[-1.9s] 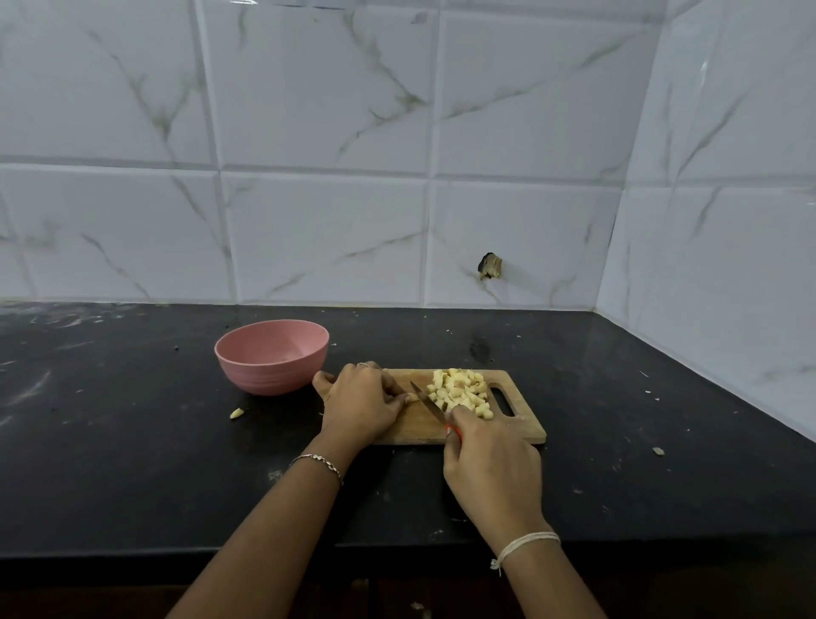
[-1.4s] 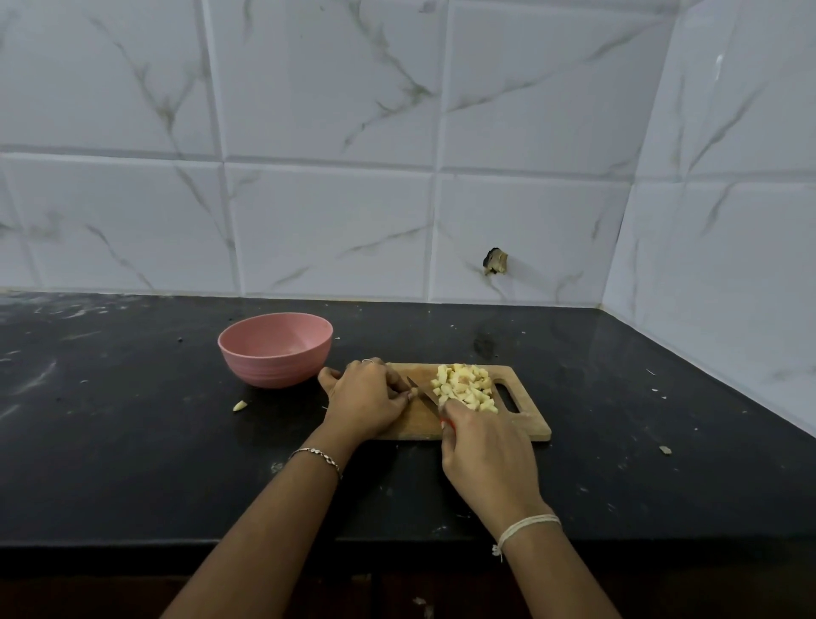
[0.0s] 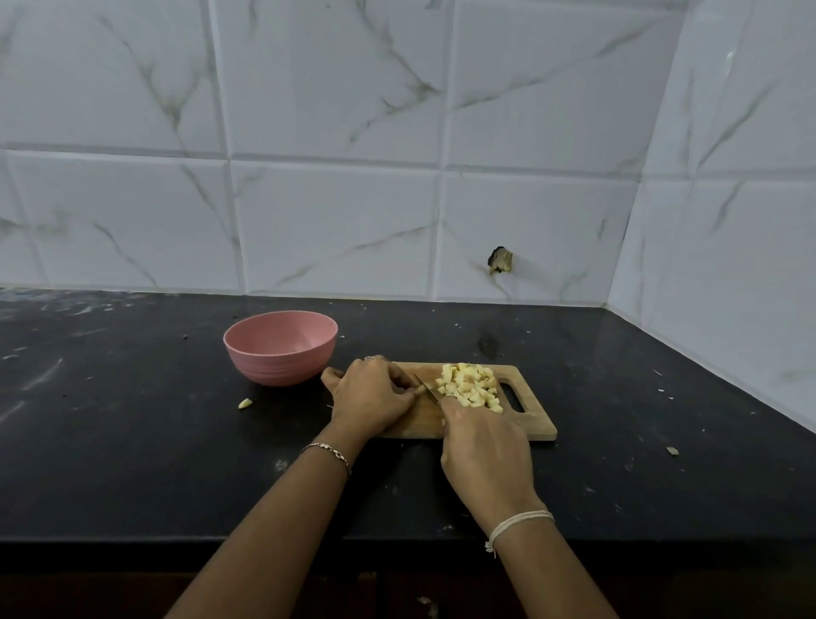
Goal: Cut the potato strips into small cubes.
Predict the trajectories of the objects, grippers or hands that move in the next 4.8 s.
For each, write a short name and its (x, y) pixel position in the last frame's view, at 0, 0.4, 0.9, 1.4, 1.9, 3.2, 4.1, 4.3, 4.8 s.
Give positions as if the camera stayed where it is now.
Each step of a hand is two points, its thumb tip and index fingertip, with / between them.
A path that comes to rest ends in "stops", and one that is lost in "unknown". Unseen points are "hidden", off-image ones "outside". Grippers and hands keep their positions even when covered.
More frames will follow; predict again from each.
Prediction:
small knife with red handle: (439, 401) (443, 400) (425, 399) (444, 403) (458, 398) (474, 384) (456, 402) (449, 406) (441, 405)
potato strip: hidden hidden hidden hidden hidden (386, 393) (414, 393) (422, 394) (421, 394)
left hand: (416, 379)/(412, 384) (416, 380)/(404, 394) (411, 381)/(406, 392) (404, 375)/(407, 374) (433, 385)/(446, 362) (367, 361)/(375, 344) (410, 386)/(403, 381) (421, 384)/(410, 385) (418, 385)/(413, 384)
right hand: (446, 412)/(434, 395) (457, 433)/(447, 418) (439, 413)/(423, 391) (454, 451)/(448, 426) (471, 424)/(459, 385) (489, 411)/(484, 365) (468, 416)/(458, 376) (463, 420)/(454, 379) (456, 423)/(440, 384)

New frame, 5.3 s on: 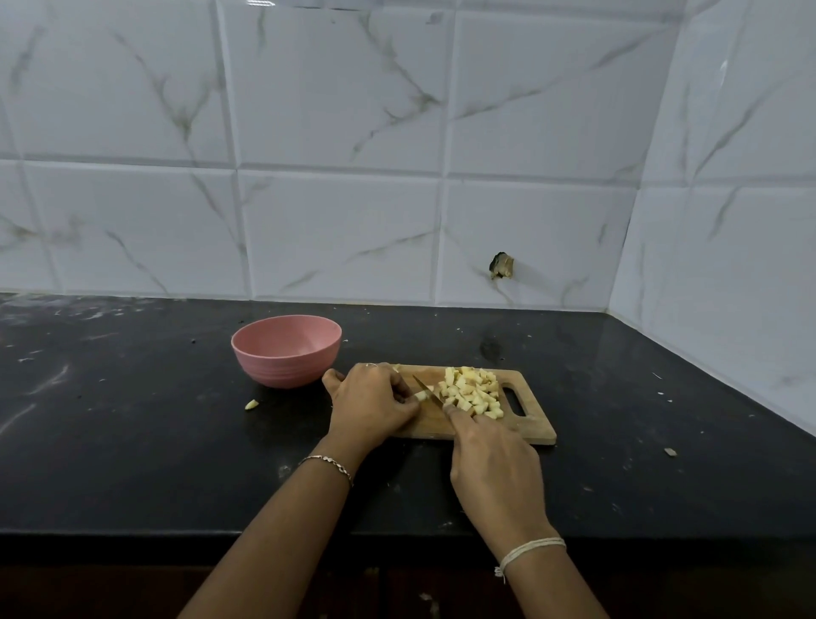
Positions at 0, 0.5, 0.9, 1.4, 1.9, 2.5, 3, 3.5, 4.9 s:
small knife with red handle: (441, 402) (432, 405) (434, 404) (436, 399) (426, 401) (450, 394) (460, 396) (436, 411) (439, 411)
left hand: (413, 386)/(406, 394) (417, 386)/(408, 395) (408, 387)/(403, 389) (412, 384)/(405, 390) (412, 384)/(409, 388) (426, 381)/(418, 386) (379, 363)/(391, 349) (392, 397)/(375, 383) (399, 381)/(385, 368)
right hand: (456, 422)/(445, 380) (451, 423)/(435, 384) (446, 426)/(439, 378) (450, 421)/(438, 382) (444, 421)/(428, 392) (460, 420)/(461, 370) (467, 411)/(467, 386) (441, 421)/(443, 390) (445, 424)/(446, 394)

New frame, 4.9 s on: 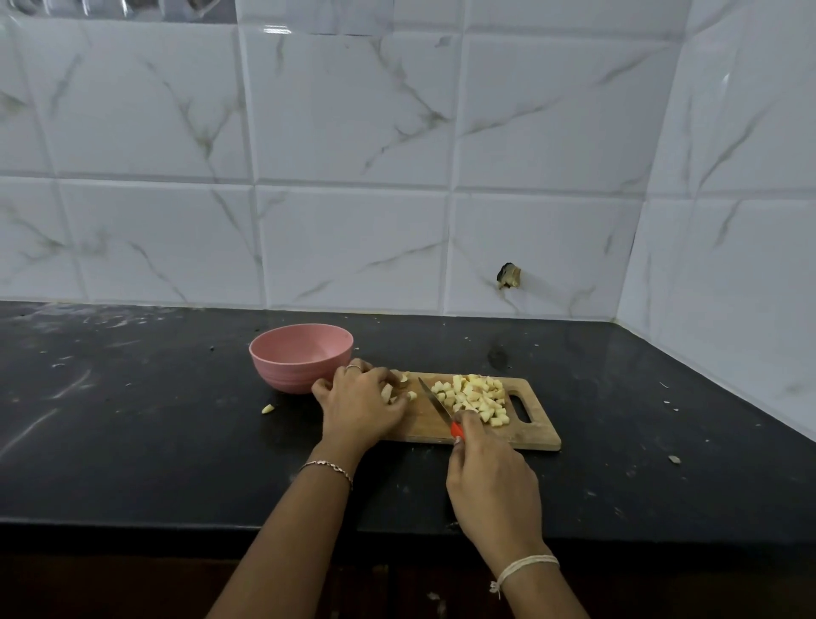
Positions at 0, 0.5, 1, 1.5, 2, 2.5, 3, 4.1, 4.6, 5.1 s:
small knife with red handle: (446, 416) (448, 415) (440, 417) (452, 407) (444, 415) (443, 408) (436, 412) (463, 398) (451, 413) (455, 407)
potato strip: (388, 393) (424, 401) (424, 403) (431, 402) (426, 404) (423, 403) (422, 404) hidden hidden hidden
potato strip: hidden hidden hidden hidden hidden hidden hidden hidden (398, 398) (425, 400)
left hand: (408, 388)/(395, 375) (418, 394)/(415, 389) (420, 392)/(418, 390) (428, 393)/(421, 385) (418, 394)/(415, 396) (418, 392)/(412, 390) (418, 393)/(413, 395) (425, 386)/(429, 381) (401, 393)/(389, 389) (428, 394)/(417, 397)
right hand: (452, 429)/(453, 400) (453, 427)/(450, 396) (449, 437)/(440, 413) (465, 432)/(453, 408) (454, 434)/(446, 421) (455, 429)/(448, 400) (447, 431)/(438, 411) (469, 416)/(466, 395) (462, 422)/(454, 411) (459, 415)/(459, 391)

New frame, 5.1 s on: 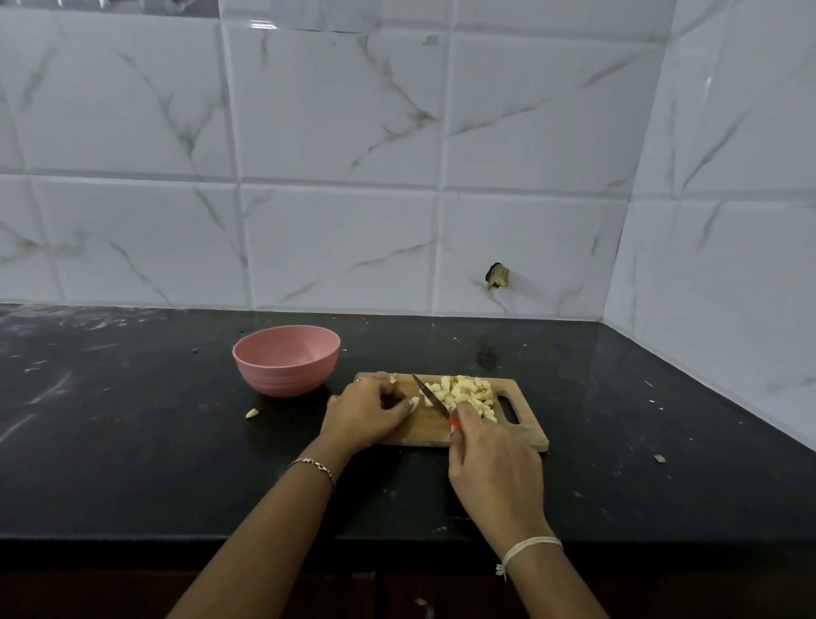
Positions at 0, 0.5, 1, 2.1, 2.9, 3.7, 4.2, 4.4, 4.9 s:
small knife with red handle: (442, 410) (442, 414) (434, 419) (427, 418) (423, 416) (424, 411) (418, 414) (426, 415) (458, 408)
left hand: (416, 396)/(405, 399) (413, 405)/(403, 396) (404, 410)/(406, 404) (404, 405)/(393, 409) (399, 404)/(394, 409) (403, 401)/(394, 403) (401, 401)/(394, 404) (402, 397)/(392, 402) (427, 388)/(431, 387)
right hand: (447, 418)/(446, 393) (446, 418)/(445, 406) (444, 424)/(434, 409) (437, 427)/(426, 399) (434, 429)/(424, 404) (435, 424)/(426, 403) (429, 425)/(419, 413) (439, 429)/(428, 411) (464, 417)/(470, 395)

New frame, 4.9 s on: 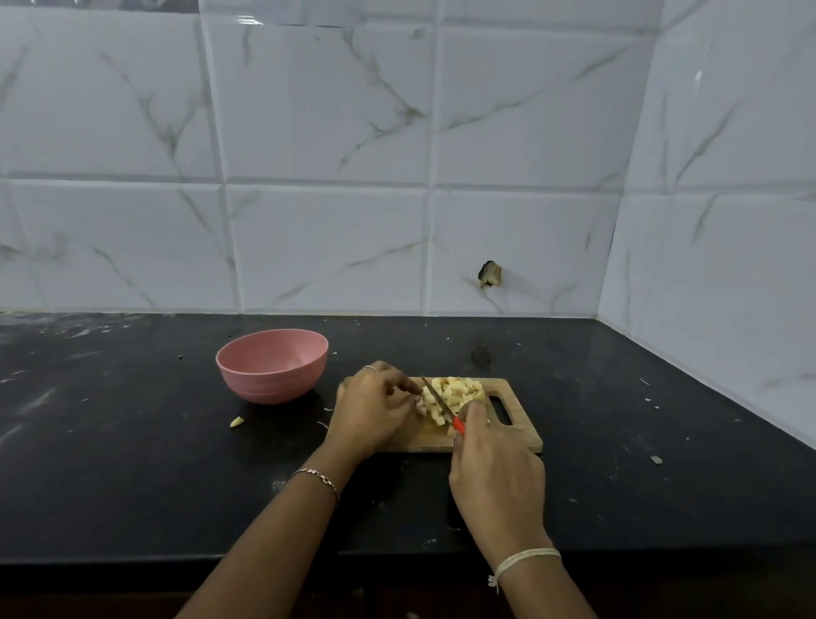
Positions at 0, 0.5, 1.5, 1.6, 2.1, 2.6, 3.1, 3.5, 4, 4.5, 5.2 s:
small knife with red handle: (449, 413) (446, 411) (442, 405) (438, 406) (419, 426) (413, 431) (406, 426) (415, 428) (410, 431) (399, 425) (397, 421)
left hand: (417, 393)/(421, 391) (425, 391)/(436, 379) (401, 395)/(390, 375) (406, 408)/(393, 389) (395, 421)/(386, 407) (393, 421)/(392, 417) (394, 418)/(388, 411) (395, 419)/(382, 412) (390, 419)/(388, 414) stops
right hand: (455, 422)/(461, 399) (449, 451)/(460, 416) (446, 411)/(447, 379) (442, 415)/(441, 381) (428, 436)/(420, 397) (414, 441)/(405, 407) (411, 455)/(403, 415) (428, 457)/(416, 425) (416, 455)/(410, 416) (406, 458)/(395, 420) (409, 439)/(394, 420)

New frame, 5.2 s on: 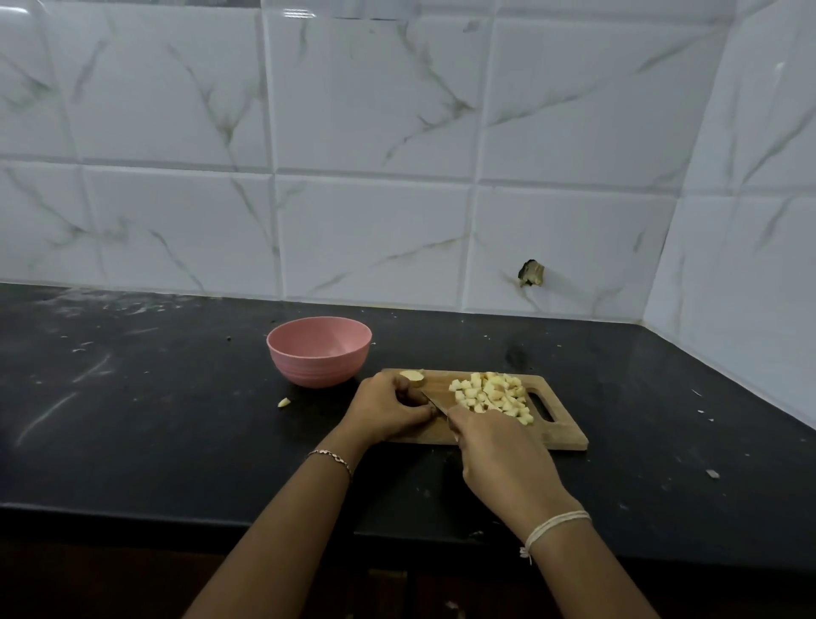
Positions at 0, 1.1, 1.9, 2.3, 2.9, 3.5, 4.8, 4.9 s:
small knife with red handle: (444, 412) (478, 408) (511, 401) (508, 402) (483, 423) (468, 421) (454, 413) (456, 415)
potato strip: hidden (473, 433) (473, 433) (477, 423) (444, 410) (446, 410) (440, 406) (440, 406)
left hand: (430, 408)/(424, 404) (449, 422)/(453, 367) (426, 391)/(422, 378) (484, 413)/(459, 409) (443, 395)/(432, 398) (445, 396)/(438, 399) (438, 393)/(431, 397) (438, 392)/(431, 398)
right hand: (455, 431)/(440, 411) (484, 409)/(483, 389) (518, 412)/(520, 391) (515, 414)/(517, 395) (495, 427)/(483, 397) (484, 434)/(470, 395) (467, 432)/(455, 407) (470, 435)/(458, 408)

